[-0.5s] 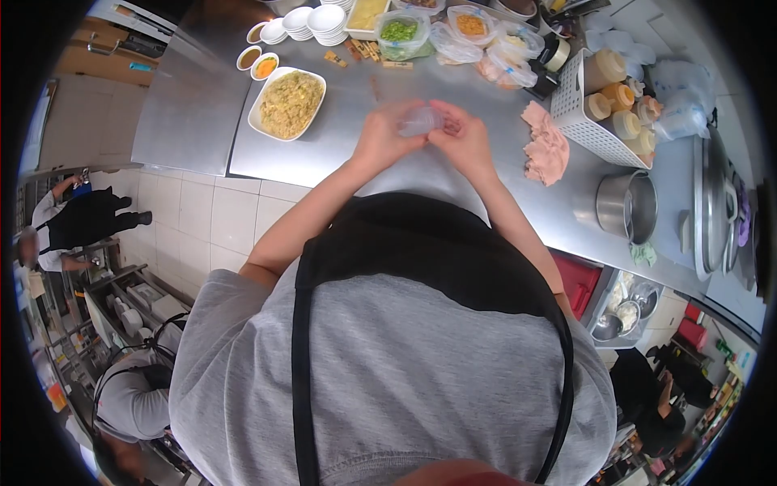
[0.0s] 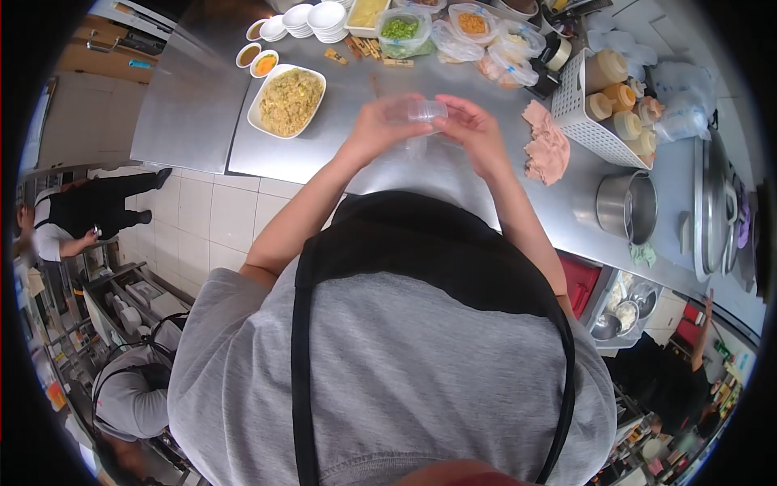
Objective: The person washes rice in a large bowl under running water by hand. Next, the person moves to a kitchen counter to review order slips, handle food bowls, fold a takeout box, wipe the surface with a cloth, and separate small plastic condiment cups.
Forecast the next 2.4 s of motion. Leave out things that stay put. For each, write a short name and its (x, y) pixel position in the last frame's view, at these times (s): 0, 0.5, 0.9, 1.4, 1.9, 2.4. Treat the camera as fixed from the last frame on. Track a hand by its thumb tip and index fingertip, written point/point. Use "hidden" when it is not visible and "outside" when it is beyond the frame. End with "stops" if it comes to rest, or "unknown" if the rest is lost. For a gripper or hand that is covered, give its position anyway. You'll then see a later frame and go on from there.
left hand: (423, 126)/(421, 98) (421, 127)/(422, 100) (418, 126)/(423, 100) (410, 121)/(420, 106) (404, 115)/(412, 102) (404, 113)/(407, 97)
right hand: (440, 118)/(438, 96) (444, 120)/(440, 99) (442, 124)/(438, 102) (430, 142)/(429, 105) (437, 126)/(439, 89) (431, 138)/(431, 103)

